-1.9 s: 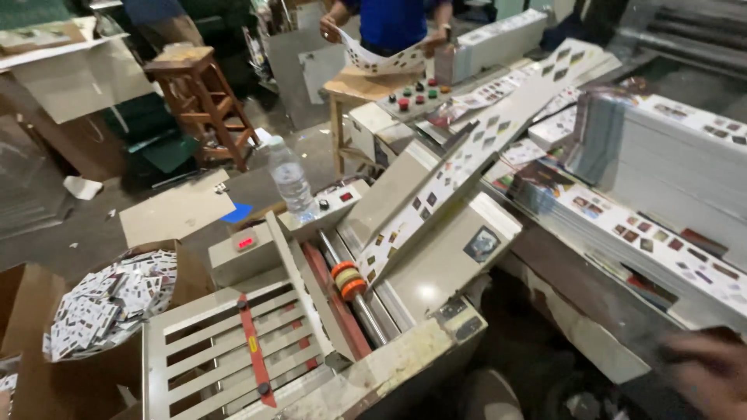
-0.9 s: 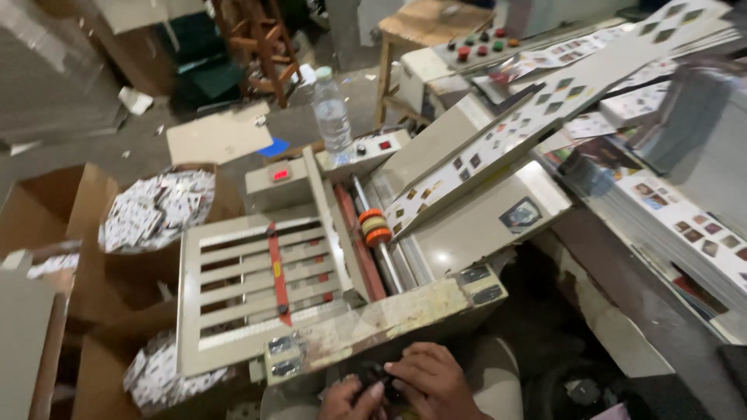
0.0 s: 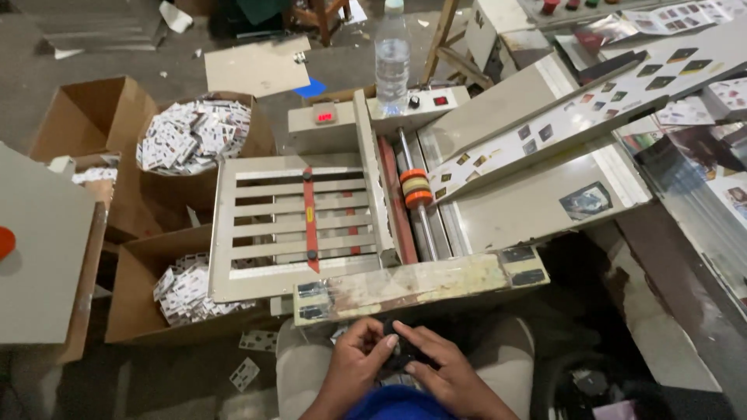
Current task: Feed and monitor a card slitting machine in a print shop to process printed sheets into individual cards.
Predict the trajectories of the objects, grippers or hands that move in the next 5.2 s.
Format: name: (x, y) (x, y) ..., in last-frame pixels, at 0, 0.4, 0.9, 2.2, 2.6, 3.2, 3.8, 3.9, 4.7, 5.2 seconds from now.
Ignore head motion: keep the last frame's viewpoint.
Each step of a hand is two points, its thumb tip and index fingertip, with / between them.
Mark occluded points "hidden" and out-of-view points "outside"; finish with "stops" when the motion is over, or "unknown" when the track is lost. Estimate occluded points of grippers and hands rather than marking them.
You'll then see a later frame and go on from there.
black cloth: (394, 344) (398, 329) (442, 164) (423, 181) (429, 181) (428, 182) (427, 183) (425, 183) (405, 144) (397, 144)
left hand: (391, 341)/(385, 343) (378, 345)/(381, 339) (322, 404)/(319, 393) (327, 397)/(327, 388) unknown
right hand: (412, 370)/(396, 327) (419, 338)/(413, 310) (441, 173)/(437, 153) (421, 182)/(413, 176) (428, 191)/(420, 179) (419, 186)/(420, 180) (425, 192)/(421, 179) (428, 190)/(420, 180) (408, 148)/(407, 143) (408, 153)/(405, 136)

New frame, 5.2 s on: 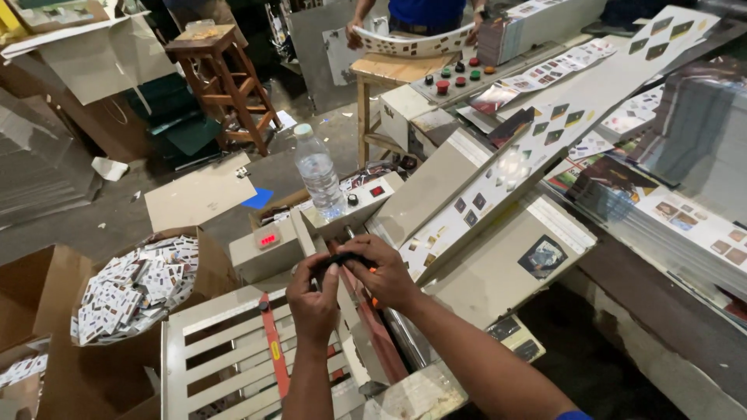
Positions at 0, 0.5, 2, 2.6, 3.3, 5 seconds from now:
black cloth: (335, 261) (344, 257) (332, 273) (323, 265) (305, 267) (336, 272)
left hand: (333, 270)/(330, 259) (330, 264)/(326, 259) (308, 279)/(306, 268) (296, 276)/(297, 266) (273, 266)/(267, 267) (290, 285)/(277, 253)
right hand: (348, 266)/(340, 251) (344, 277)/(342, 247) (338, 290)/(335, 269) (340, 274)/(332, 254) (332, 274)/(320, 262) (396, 240)/(367, 254)

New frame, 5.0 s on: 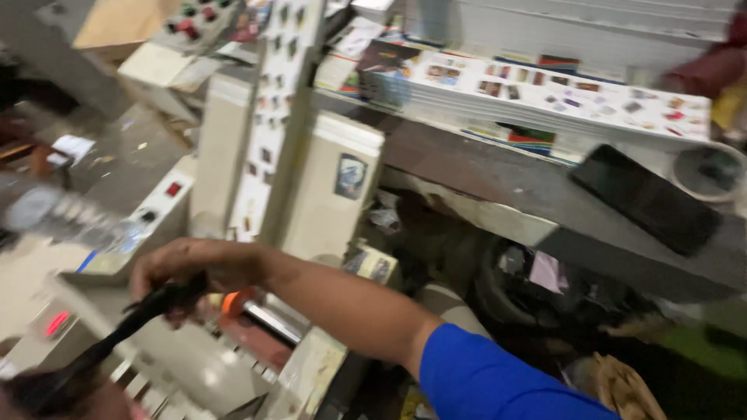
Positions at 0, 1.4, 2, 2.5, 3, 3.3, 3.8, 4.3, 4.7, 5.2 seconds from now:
black cloth: (123, 330) (150, 319) (140, 307) (159, 308) (140, 310) (162, 296) (123, 304) (92, 325) (143, 306) (140, 286)
left hand: (89, 371)/(31, 354) (79, 329)/(77, 331) (169, 317)/(119, 294) (158, 316)/(141, 303) (139, 315)/(130, 294) (147, 300)/(150, 293) (112, 323)/(94, 311) (78, 337)/(51, 332) (136, 315)/(106, 303) (135, 301)/(115, 295)
right hand: (156, 262)/(137, 295) (198, 307)/(183, 304) (148, 305)/(141, 301) (151, 298)/(144, 282) (150, 315)/(125, 293) (164, 286)/(148, 276) (150, 305)/(118, 287) (172, 296)/(157, 288) (155, 302)/(136, 287) (147, 281)/(138, 261)

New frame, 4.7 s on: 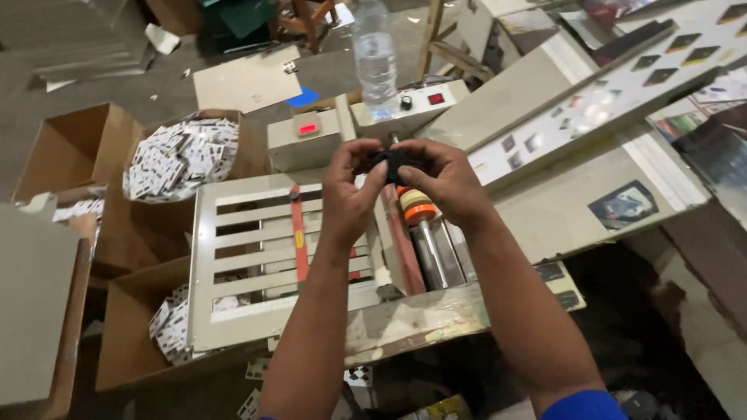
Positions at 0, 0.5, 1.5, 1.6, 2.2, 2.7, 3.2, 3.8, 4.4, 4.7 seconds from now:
black cloth: (392, 163) (403, 149) (428, 164) (428, 178) (422, 189) (422, 190) (423, 190) (419, 194) (437, 168) (503, 133)
clear plastic water bottle: (376, 61) (376, 61) (376, 61) (376, 61) (376, 61) (376, 61) (376, 61) (376, 61) (388, 41) (431, 72)
left hand: (387, 165)/(377, 141) (399, 156)/(388, 141) (392, 162)/(364, 159) (391, 162)/(364, 159) (367, 163)/(352, 153) (364, 168)/(354, 155) (366, 166)/(356, 155) (390, 62)/(323, 23) (406, 56)/(372, 13) (426, 100)/(439, 39)
right hand: (401, 168)/(394, 147) (408, 148)/(411, 130) (423, 168)/(428, 155) (423, 187)/(424, 174) (425, 200)/(421, 188) (423, 201)/(419, 189) (423, 201)/(419, 190) (420, 208)/(415, 193) (432, 172)/(432, 157) (512, 135)/(516, 128)

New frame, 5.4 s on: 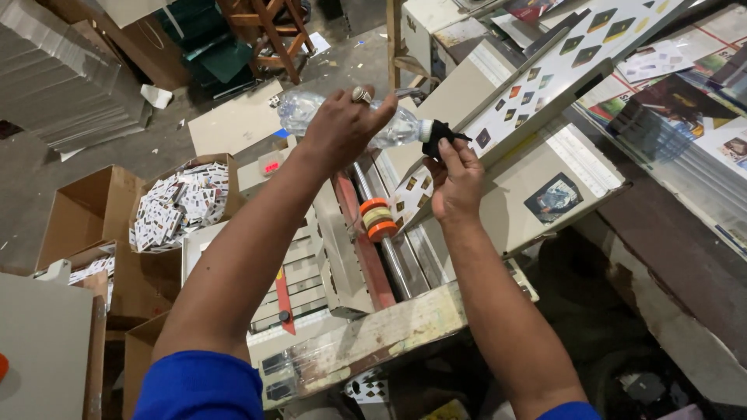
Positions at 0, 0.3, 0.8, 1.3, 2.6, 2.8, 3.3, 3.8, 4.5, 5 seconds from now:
black cloth: (440, 139) (438, 137) (403, 157) (394, 171) (385, 205) (386, 212) (383, 208) (399, 186) (390, 207) (389, 209)
clear plastic water bottle: (356, 119) (355, 129) (324, 74) (321, 80) (284, 145) stops
left hand: (366, 135)/(385, 100) (368, 154)/(383, 102) (348, 77)/(304, 46) (344, 89)/(297, 71) (316, 206)/(325, 194) (325, 207)/(333, 201) (325, 201)/(329, 194) (331, 198)/(336, 192) (328, 203)/(334, 194) (324, 203)/(332, 194)
right hand: (445, 141)/(447, 141) (444, 141)/(446, 141) (411, 160)/(411, 141) (388, 179)/(390, 163) (388, 216)/(380, 202) (389, 221)/(381, 209) (386, 218)/(379, 209) (406, 200)/(400, 192) (394, 215)/(387, 207) (393, 215)/(384, 208)

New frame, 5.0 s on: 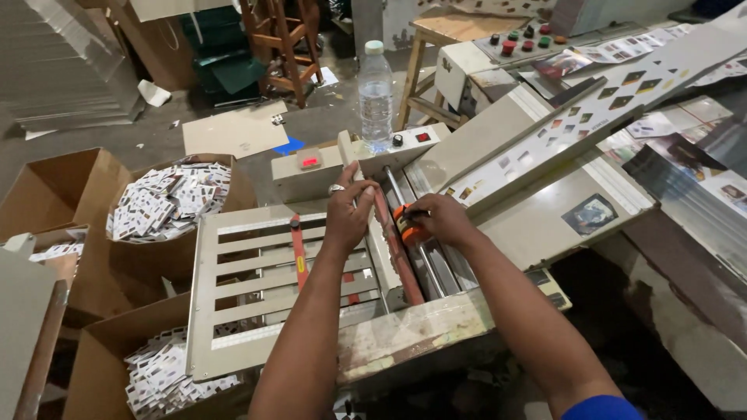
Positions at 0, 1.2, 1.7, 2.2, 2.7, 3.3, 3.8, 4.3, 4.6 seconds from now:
black cloth: (414, 215) hidden (454, 190) (454, 189) (440, 201) (453, 195) (414, 205) (407, 206) (409, 197)
left hand: (373, 190)/(380, 184) (398, 176)/(403, 169) (405, 170)/(411, 164) (411, 177)/(410, 168) (407, 187)/(406, 182) (412, 183)/(409, 173) (380, 194)/(375, 187) (371, 197)/(369, 196) (369, 198)/(367, 197)

